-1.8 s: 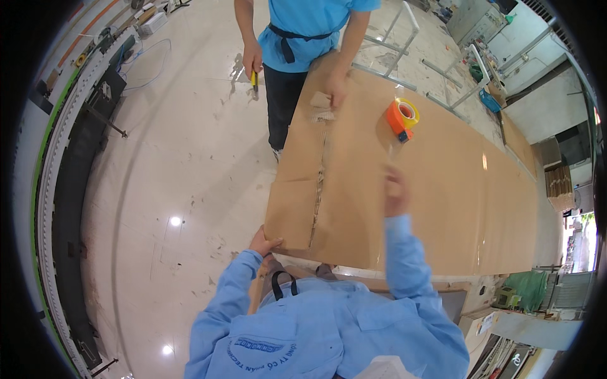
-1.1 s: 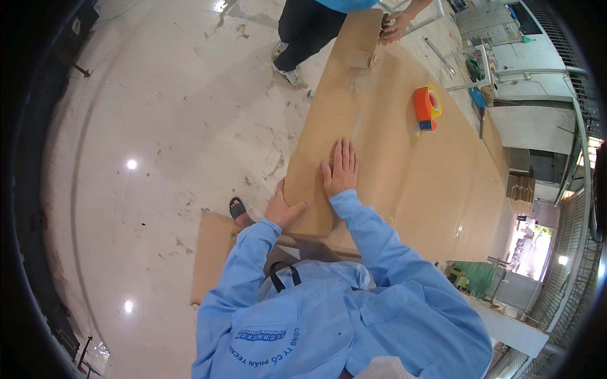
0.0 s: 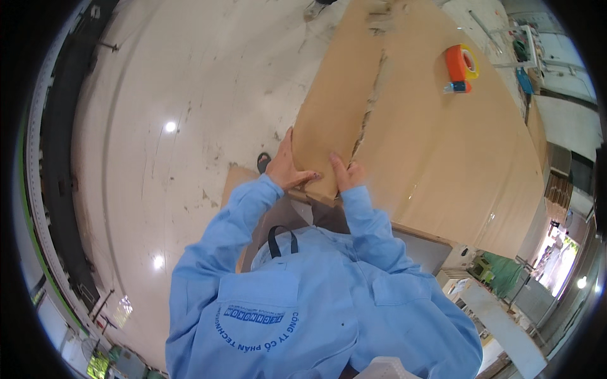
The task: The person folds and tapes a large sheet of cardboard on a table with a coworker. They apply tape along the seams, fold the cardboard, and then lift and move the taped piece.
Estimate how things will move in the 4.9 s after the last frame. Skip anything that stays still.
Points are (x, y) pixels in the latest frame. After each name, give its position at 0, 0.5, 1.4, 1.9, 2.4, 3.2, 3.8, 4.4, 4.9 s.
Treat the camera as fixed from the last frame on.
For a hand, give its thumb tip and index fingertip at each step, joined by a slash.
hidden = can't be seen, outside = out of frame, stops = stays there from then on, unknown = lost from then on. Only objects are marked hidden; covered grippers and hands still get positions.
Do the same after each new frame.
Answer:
large brown cardboard sheet: (446, 133) (473, 143) (474, 122) (468, 124) (469, 128) (473, 140) (467, 141) (460, 144) (469, 149)
left hand: (316, 176)/(295, 126) (313, 173)/(281, 129) (313, 175)/(282, 132) (310, 172)/(282, 130) (310, 170)/(304, 132) (301, 164)/(277, 143) (296, 157)/(272, 146) (281, 155)/(278, 152) (295, 154)/(294, 146)
right hand: (331, 155)/(338, 168) (343, 158)/(352, 163) (355, 26)/(373, 18) (353, 47)/(358, 37) (369, 72)/(373, 56) (326, 83)/(347, 66) (323, 80)/(346, 63) (321, 83)/(340, 66) (298, 207)/(309, 208)

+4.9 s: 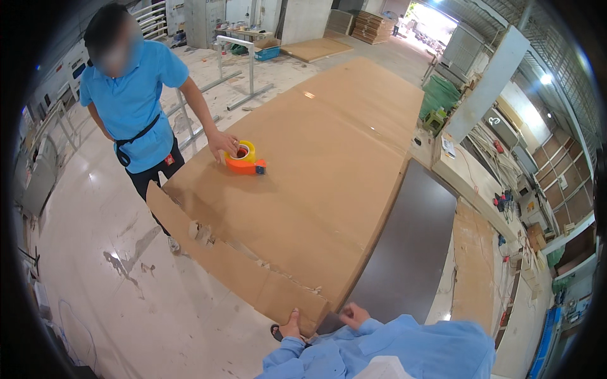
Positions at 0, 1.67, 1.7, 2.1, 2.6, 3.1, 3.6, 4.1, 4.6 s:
large brown cardboard sheet: (318, 161) (296, 146) (294, 146) (307, 154) (298, 149) (295, 142) (299, 150) (296, 168) (307, 195)
left hand: (296, 311)/(290, 308) (178, 203)/(172, 190) (177, 202)/(171, 189) (176, 201)/(170, 188) (178, 200)/(172, 185) (177, 198)/(169, 186) (180, 212)/(170, 202) (212, 253)/(196, 237) (281, 313)/(278, 309)
right hand: (338, 318)/(342, 308) (334, 302)/(342, 307) (334, 302)/(342, 308) (332, 302)/(340, 311) (336, 301)/(342, 306) (337, 298)/(339, 303) (341, 300)/(345, 306) (331, 297)/(334, 308) (317, 300)/(317, 315)

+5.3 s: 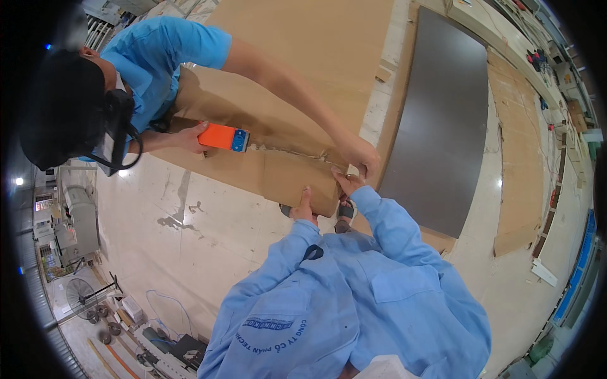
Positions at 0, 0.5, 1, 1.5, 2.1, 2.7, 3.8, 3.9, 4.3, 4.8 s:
large brown cardboard sheet: (299, 52) (302, 56) (282, 55) (278, 57) (273, 15) (256, 47) (254, 50) (271, 43) (252, 46) (281, 48)
left hand: (306, 189)/(303, 186) (307, 189)/(301, 186) (309, 187)/(306, 186) (260, 161)/(225, 170) (223, 152)/(215, 144) (224, 152)/(220, 144) (197, 137)/(186, 132) unknown
right hand: (333, 170)/(338, 185) (340, 201)/(349, 190) (332, 159)/(336, 159) (340, 157)/(341, 156) (349, 161)/(353, 159) (362, 154)/(362, 158) (362, 153)/(362, 157) (360, 151)/(358, 154) (361, 151)/(361, 157) (355, 153)/(360, 156)

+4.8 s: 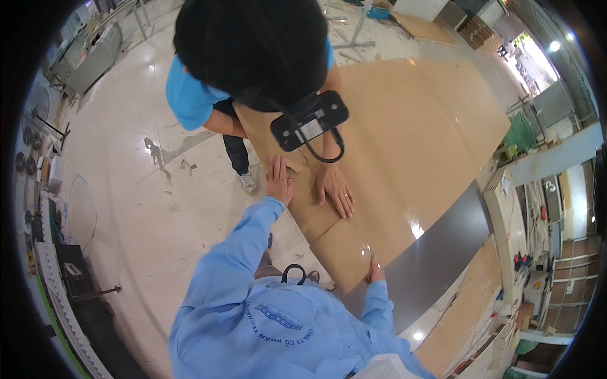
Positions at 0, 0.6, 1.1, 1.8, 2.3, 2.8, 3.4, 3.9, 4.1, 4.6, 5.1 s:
large brown cardboard sheet: (403, 152) (395, 168) (402, 175) (412, 176) (406, 160) (406, 158) (398, 136) (404, 129) (406, 127) (404, 124) (408, 129)
left hand: (292, 178)/(283, 159) (311, 218)/(300, 195) (332, 273)/(334, 249) (337, 279)/(340, 259) (346, 302)/(351, 297) (315, 243)/(299, 222) (269, 136)/(265, 122) (270, 133)/(270, 119) stops
right hand: (373, 257)/(370, 259) (395, 277)/(389, 279) (389, 288)/(384, 290) (389, 294)/(385, 294) (369, 264)/(365, 259) (384, 263)/(368, 258) (387, 269)/(384, 250) (385, 287)/(376, 272) (387, 289)/(377, 276) (388, 287)/(376, 275) (385, 288)/(369, 281)

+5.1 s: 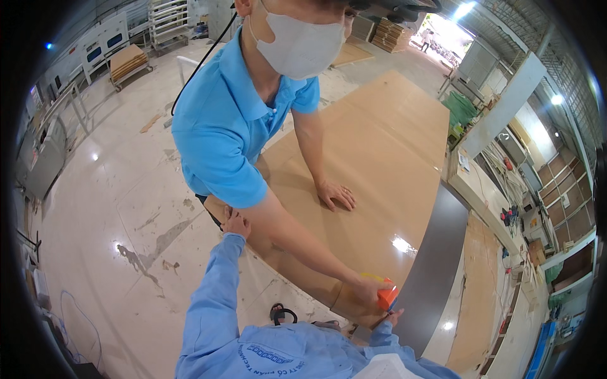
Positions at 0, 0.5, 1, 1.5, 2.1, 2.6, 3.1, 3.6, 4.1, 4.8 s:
large brown cardboard sheet: (370, 171) (367, 165) (357, 177) (352, 177) (347, 181) (351, 178) (356, 180) (355, 180) (359, 170) (376, 155)

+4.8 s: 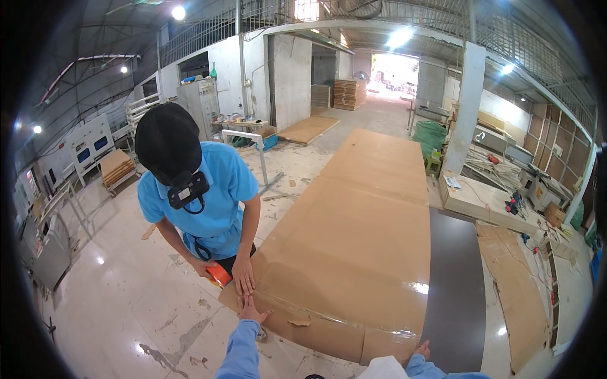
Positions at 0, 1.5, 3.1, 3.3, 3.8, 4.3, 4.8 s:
large brown cardboard sheet: (360, 218) (352, 237) (362, 260) (363, 258) (363, 247) (367, 244) (377, 249)
left hand: (273, 312)/(248, 294) (314, 339)/(295, 326) (392, 370)/(365, 350) (391, 371)/(366, 349) unknown
right hand: (429, 339)/(421, 347) (427, 333)/(415, 341) (401, 316)/(408, 316) (402, 316)/(407, 315) (399, 320)/(408, 317) (399, 322)/(406, 320) (399, 324)/(405, 324)

